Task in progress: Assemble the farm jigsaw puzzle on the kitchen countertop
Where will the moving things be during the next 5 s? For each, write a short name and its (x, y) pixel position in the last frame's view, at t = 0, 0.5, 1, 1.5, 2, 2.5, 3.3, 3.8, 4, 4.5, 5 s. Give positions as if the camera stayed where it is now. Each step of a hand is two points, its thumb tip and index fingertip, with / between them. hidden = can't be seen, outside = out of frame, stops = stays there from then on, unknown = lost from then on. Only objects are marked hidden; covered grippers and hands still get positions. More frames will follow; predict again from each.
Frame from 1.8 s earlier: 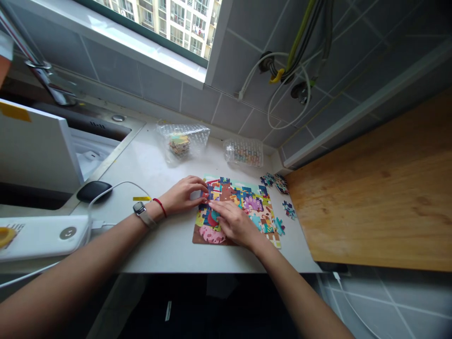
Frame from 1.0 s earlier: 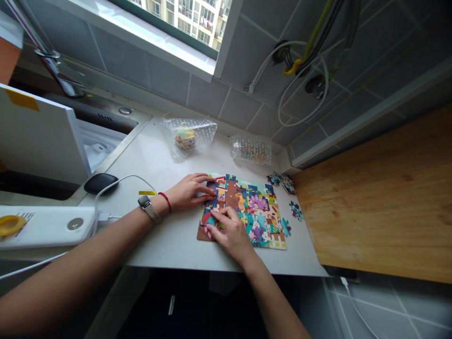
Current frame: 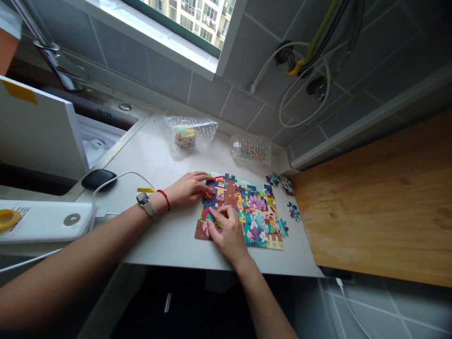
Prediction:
teal jigsaw piece: (282, 227) (282, 227) (282, 227) (282, 227) (282, 227) (282, 227) (282, 227) (283, 226) (282, 227) (285, 227) (293, 224)
left hand: (201, 191)/(214, 195) (208, 194)/(214, 195) (204, 191)/(215, 193) (204, 186)/(215, 178) (206, 189)/(214, 181) (209, 188)/(213, 178) (208, 183)/(206, 175) (206, 182)/(204, 174) (208, 182)/(205, 175) (243, 184)/(239, 178) (243, 214)/(240, 209)
right hand: (209, 221)/(207, 209) (209, 220)/(205, 210) (208, 222)/(203, 210) (208, 223)/(202, 211) (203, 223)/(201, 211) (222, 238)/(215, 232) (319, 230)/(311, 227) (286, 231)/(288, 220) (285, 231)/(285, 223) (287, 231)/(288, 223) (300, 227)/(299, 217)

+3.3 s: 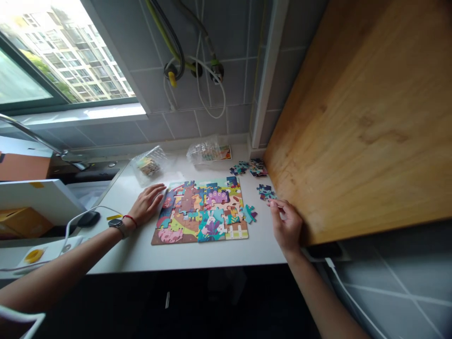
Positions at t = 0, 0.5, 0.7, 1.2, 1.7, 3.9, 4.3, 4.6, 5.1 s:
teal jigsaw piece: (249, 214) (249, 212) (250, 213) (252, 212) (257, 206) (256, 217) stops
left hand: (161, 196)/(167, 189) (159, 195)/(164, 189) (160, 195)/(165, 190) (170, 186)/(174, 182) (165, 212)/(171, 208) (248, 167)/(251, 167) unknown
right hand: (273, 203)/(268, 202) (246, 216)/(246, 204) (246, 217)/(245, 208) (249, 216)/(246, 207) (255, 207)/(257, 197) (258, 207)/(253, 208) stops

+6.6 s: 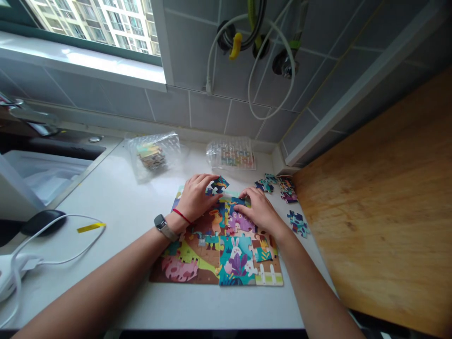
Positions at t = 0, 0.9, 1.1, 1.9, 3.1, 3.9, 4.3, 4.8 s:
dark blue and orange jigsaw piece: (218, 186) (228, 190) (225, 187) (222, 201) (226, 196) (221, 196) (225, 191) (230, 193)
left hand: (220, 193)/(220, 180) (230, 200)/(227, 182) (228, 199)/(225, 180) (228, 211)/(228, 201) (220, 186)/(228, 184) (226, 188)/(225, 184) (224, 194)/(231, 190) (229, 196)/(234, 190)
right hand: (235, 206)/(239, 200) (240, 194)/(241, 192) (241, 194)/(243, 193) (250, 187)/(251, 186) (254, 187)/(253, 188) (256, 187)/(257, 184) (251, 189)/(251, 183) (246, 194)/(241, 190)

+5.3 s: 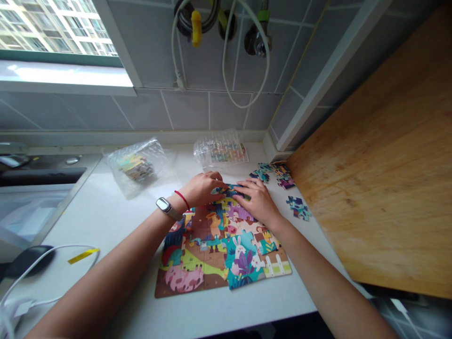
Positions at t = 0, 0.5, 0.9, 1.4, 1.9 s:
right hand: (234, 196)/(232, 189) (237, 192)/(233, 187) (238, 206)/(237, 197) (240, 215)/(240, 203) (243, 214)/(244, 204)

